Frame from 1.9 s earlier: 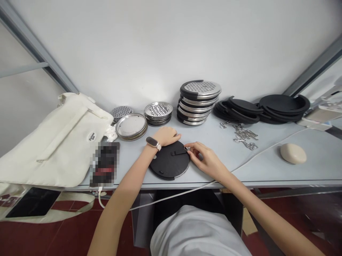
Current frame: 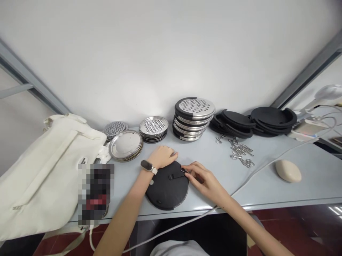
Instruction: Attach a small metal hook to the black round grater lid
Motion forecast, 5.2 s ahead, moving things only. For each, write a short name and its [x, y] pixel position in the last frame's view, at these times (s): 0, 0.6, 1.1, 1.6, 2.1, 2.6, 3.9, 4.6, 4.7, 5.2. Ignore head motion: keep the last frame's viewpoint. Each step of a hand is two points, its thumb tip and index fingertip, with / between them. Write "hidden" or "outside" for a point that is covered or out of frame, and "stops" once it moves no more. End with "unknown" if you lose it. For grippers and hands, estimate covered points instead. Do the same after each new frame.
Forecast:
small metal hook: [183, 170] [185, 172] [184, 173] [186, 172] [185, 173] [187, 172] [184, 173] [186, 172] [187, 173] [190, 176]
left hand: [178, 154]/[170, 160] [186, 156]/[178, 162] [184, 170]/[183, 169] [185, 173]/[183, 171] [183, 179]/[186, 166] [185, 181]/[185, 171] [179, 176]/[170, 198] [186, 180]/[189, 172] stops
right hand: [189, 175]/[180, 168] [192, 176]/[184, 172] [191, 176]/[187, 175] [191, 178]/[186, 172] [190, 178]/[187, 169] [191, 176]/[189, 174] [191, 176]/[188, 178] [191, 176]/[183, 172] [192, 176]/[183, 173] [199, 178]/[188, 175]

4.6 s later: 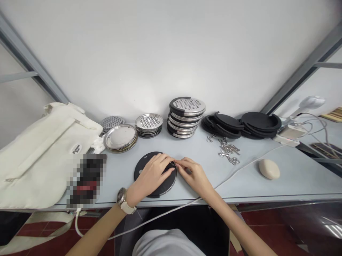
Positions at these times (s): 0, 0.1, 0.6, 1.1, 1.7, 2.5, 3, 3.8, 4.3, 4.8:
small metal hook: [174, 163] [175, 163] [178, 167] [178, 168] [179, 169] [175, 162] [175, 162] stops
right hand: [178, 166]/[171, 163] [179, 166]/[172, 164] [186, 169]/[176, 166] [186, 172]/[178, 168] [185, 172]/[179, 170] [180, 169]/[179, 172] stops

